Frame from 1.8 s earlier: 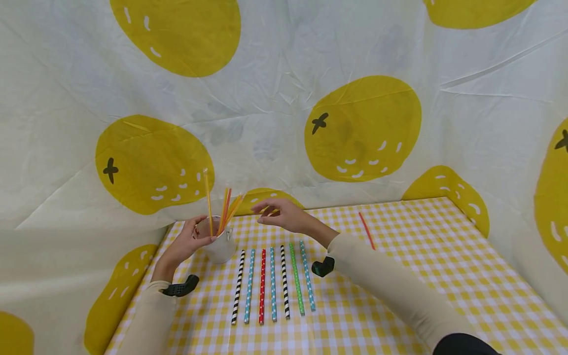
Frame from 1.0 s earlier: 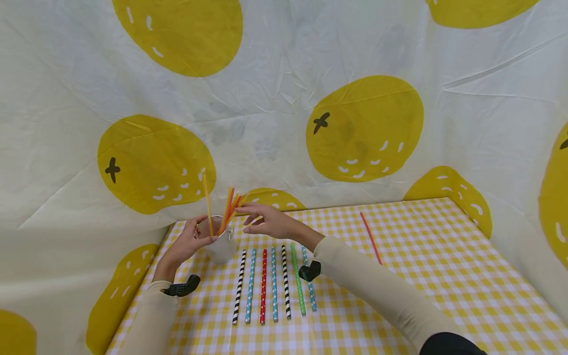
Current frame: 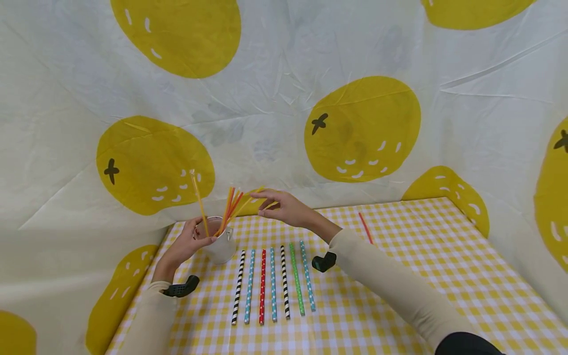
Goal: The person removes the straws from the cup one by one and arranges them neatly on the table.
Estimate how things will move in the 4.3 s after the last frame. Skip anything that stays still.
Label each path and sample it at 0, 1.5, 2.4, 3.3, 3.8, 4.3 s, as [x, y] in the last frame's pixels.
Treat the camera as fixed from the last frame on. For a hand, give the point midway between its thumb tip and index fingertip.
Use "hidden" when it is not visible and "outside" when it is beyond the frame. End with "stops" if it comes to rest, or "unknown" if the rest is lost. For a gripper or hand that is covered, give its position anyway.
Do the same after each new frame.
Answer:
yellow plastic straw: [240, 209] [279, 205] [305, 205] [345, 208] [367, 218] [380, 229]
right hand: [259, 205] [298, 182] [311, 183] [346, 182] [365, 189] [377, 204]

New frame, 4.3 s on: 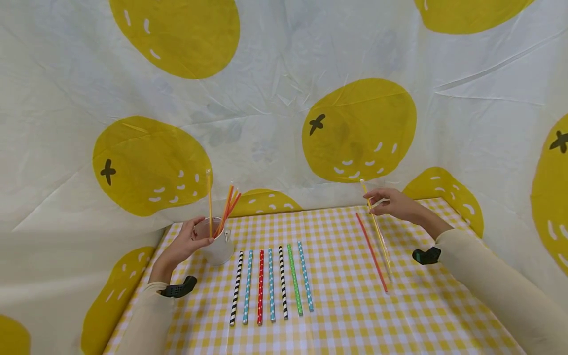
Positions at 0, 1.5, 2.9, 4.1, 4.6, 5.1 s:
yellow plastic straw: [377, 229] [382, 252] stops
right hand: [374, 205] [378, 232] [369, 217] [317, 205] [295, 209] [275, 211]

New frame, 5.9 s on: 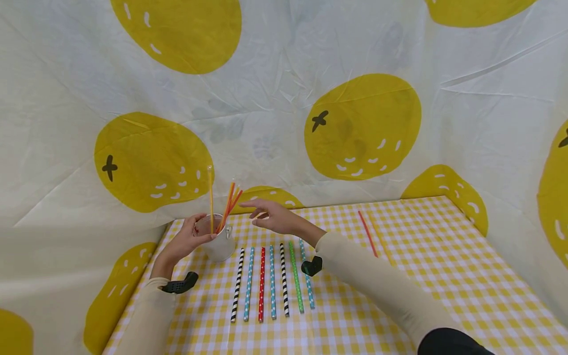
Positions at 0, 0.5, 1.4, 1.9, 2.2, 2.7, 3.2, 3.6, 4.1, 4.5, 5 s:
red-orange plastic straw: [229, 212] [229, 211] [233, 208] [238, 203] [242, 200] [252, 191] [270, 184] [283, 188] [301, 201] [317, 203] [333, 207]
right hand: [250, 214] [242, 213] [248, 209] [254, 203] [260, 197] [277, 185] [295, 177] [302, 177] [309, 178] [315, 181] [332, 179]

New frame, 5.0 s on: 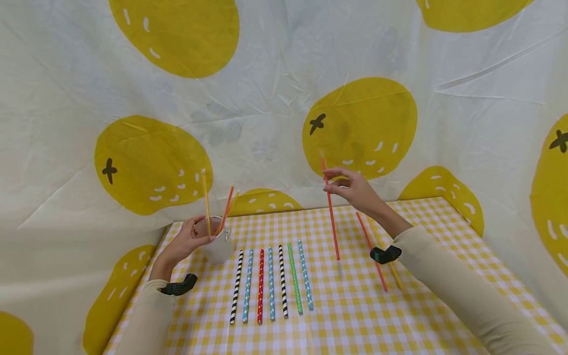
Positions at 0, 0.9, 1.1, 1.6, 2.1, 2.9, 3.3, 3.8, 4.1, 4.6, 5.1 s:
red-orange plastic straw: [331, 208] [365, 218] [375, 222] [392, 233] [395, 242] [393, 250] [393, 250] [391, 250] [391, 245] stops
right hand: [330, 181] [366, 196] [374, 198] [389, 209] [389, 220] [388, 232] [387, 231] [388, 231] [385, 221] [360, 207] [329, 206]

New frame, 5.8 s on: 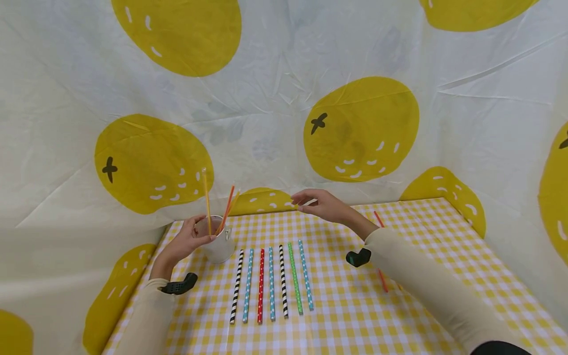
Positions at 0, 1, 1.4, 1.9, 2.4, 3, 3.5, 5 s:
yellow plastic straw: [228, 211] [228, 211] [229, 211] [231, 211] [240, 203] [253, 195] [263, 195] [325, 206]
right hand: [300, 205] [252, 210] [246, 214] [249, 209] [264, 199] [277, 190] [290, 186] [320, 189]

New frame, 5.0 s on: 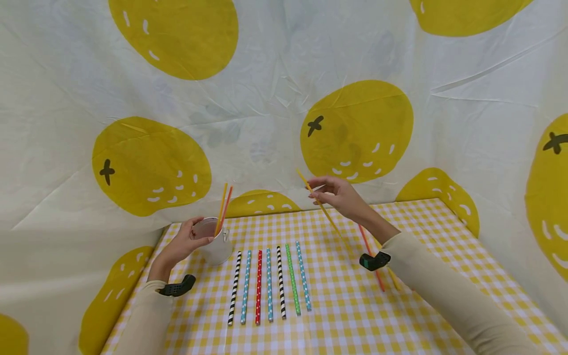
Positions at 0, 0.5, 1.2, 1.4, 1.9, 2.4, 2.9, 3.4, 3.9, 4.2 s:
yellow plastic straw: [322, 207] [333, 215] [345, 212] [355, 211] [374, 215] [390, 222] [402, 238] [404, 246] stops
right hand: [316, 190] [323, 193] [343, 193] [354, 193] [374, 197] [385, 204] [394, 217] [394, 229] stops

